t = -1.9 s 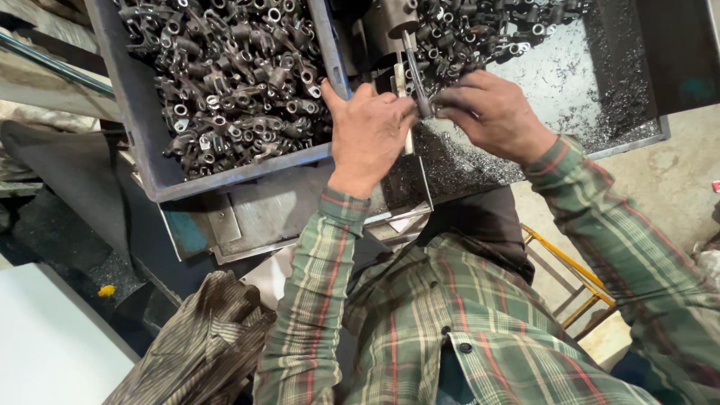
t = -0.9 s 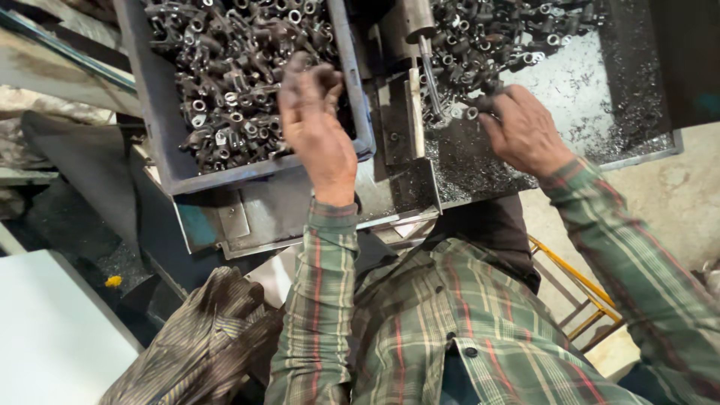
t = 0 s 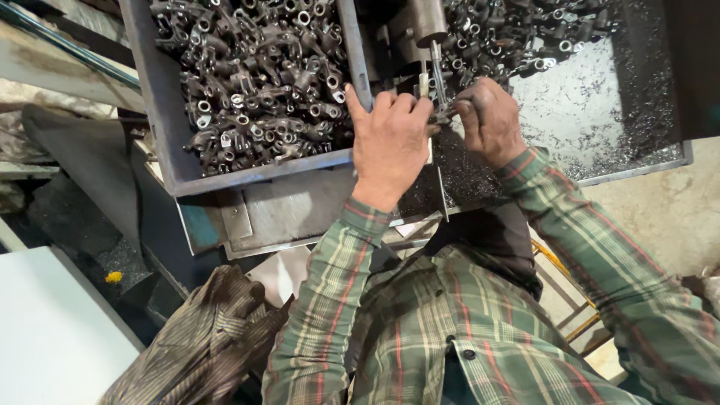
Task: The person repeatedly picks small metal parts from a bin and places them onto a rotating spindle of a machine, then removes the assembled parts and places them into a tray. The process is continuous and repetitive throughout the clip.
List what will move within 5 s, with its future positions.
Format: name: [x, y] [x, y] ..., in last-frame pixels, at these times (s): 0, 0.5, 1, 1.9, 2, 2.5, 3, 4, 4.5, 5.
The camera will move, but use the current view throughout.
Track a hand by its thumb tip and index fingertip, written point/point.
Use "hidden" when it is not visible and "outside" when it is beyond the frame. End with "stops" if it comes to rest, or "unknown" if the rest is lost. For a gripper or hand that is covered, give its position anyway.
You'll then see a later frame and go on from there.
small metal rocker arm: [442, 116] [445, 104] [431, 98] hidden hidden hidden hidden hidden hidden hidden
small metal rocker arm: hidden hidden hidden [505, 96] [523, 91] [441, 124] [408, 110] [428, 97] [438, 113] hidden
left hand: [431, 126]/[424, 110] [421, 112]/[425, 104] [418, 114]/[415, 101] [365, 91]/[362, 73] [401, 104]/[391, 85] [425, 135]/[422, 121] [401, 126]/[397, 118] [417, 111]/[415, 100] [407, 122]/[404, 117] [437, 133]/[421, 102]
right hand: [460, 98]/[463, 101] [462, 85]/[460, 91] [447, 80]/[448, 83] [504, 99]/[518, 100] [518, 92]/[529, 91] [456, 119]/[451, 106] [412, 96]/[419, 125] [438, 62]/[427, 94] [471, 119]/[462, 136] [480, 114]/[474, 126]

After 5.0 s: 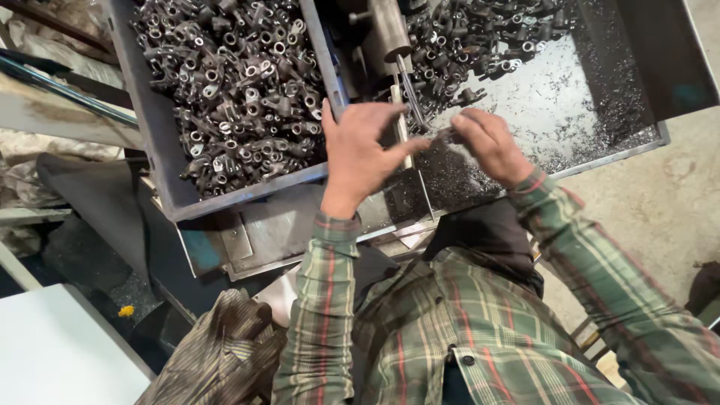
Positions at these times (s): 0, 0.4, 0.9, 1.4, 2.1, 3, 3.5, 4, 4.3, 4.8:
small metal rocker arm: [443, 135] [419, 126] [415, 114] [417, 120] hidden hidden hidden hidden hidden hidden
small metal rocker arm: [469, 97] [469, 97] [469, 97] [469, 97] [449, 133] [415, 113] [408, 108] hidden hidden hidden
left hand: [417, 139]/[398, 113] [408, 136]/[405, 131] [403, 126]/[403, 120] [410, 130]/[403, 126] [420, 143]/[403, 119] [403, 123]/[401, 117] [401, 124]/[394, 123] [319, 103]/[319, 86] [413, 135]/[401, 114] [409, 140]/[407, 134]
right hand: [459, 118]/[456, 131] [430, 101]/[434, 130] [423, 82]/[419, 116] [430, 89]/[420, 125] [464, 116]/[459, 131] [423, 82]/[412, 116] [416, 83]/[417, 123] [431, 139]/[429, 129] [432, 131]/[432, 119] [437, 130]/[433, 114]

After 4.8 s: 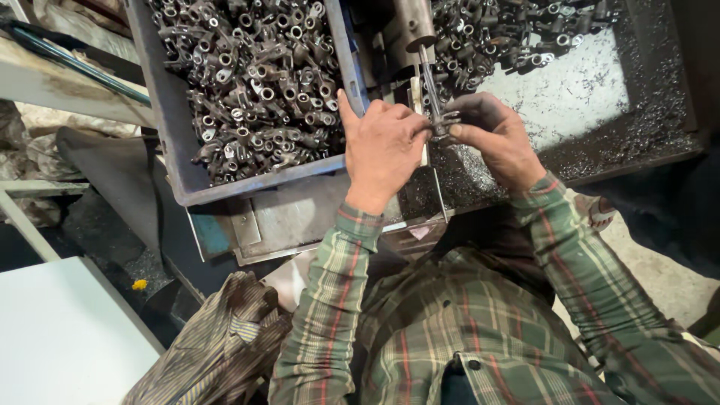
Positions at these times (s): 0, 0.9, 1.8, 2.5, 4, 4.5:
small metal rocker arm: [441, 126] [431, 105] [313, 80] hidden hidden hidden
heap of dark metal parts: [512, 29] [512, 29] [518, 18] [526, 98] [542, 92] [542, 92]
left hand: [426, 134]/[424, 128] [420, 117]/[418, 112] [326, 104]/[333, 94] [337, 106]/[338, 93] [435, 145]/[417, 100] [425, 136]/[415, 98]
right hand: [456, 125]/[453, 108] [439, 71]/[423, 103] [445, 32]/[463, 14] [468, 109]/[491, 71] [456, 125]/[457, 114] [455, 117]/[454, 106]

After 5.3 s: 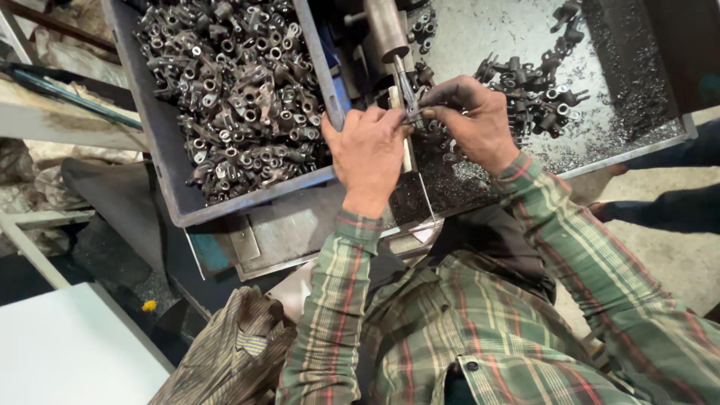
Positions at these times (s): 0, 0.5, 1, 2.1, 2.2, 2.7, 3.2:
small metal rocker arm: [413, 117] [411, 139] hidden hidden hidden hidden hidden
small metal rocker arm: hidden hidden [519, 84] [424, 136] [426, 136] [429, 133] [421, 120]
left hand: [404, 128]/[401, 116] [404, 146]/[399, 135] [268, 119]/[285, 94] [413, 146]/[405, 134] [414, 146]/[407, 135] [419, 142]/[414, 132] [402, 131]/[402, 118]
right hand: [431, 109]/[430, 98] [430, 136]/[431, 123] [513, 95]/[525, 89] [442, 123]/[438, 117] [440, 121]/[435, 114] [444, 142]/[438, 120] [440, 125]/[432, 107]

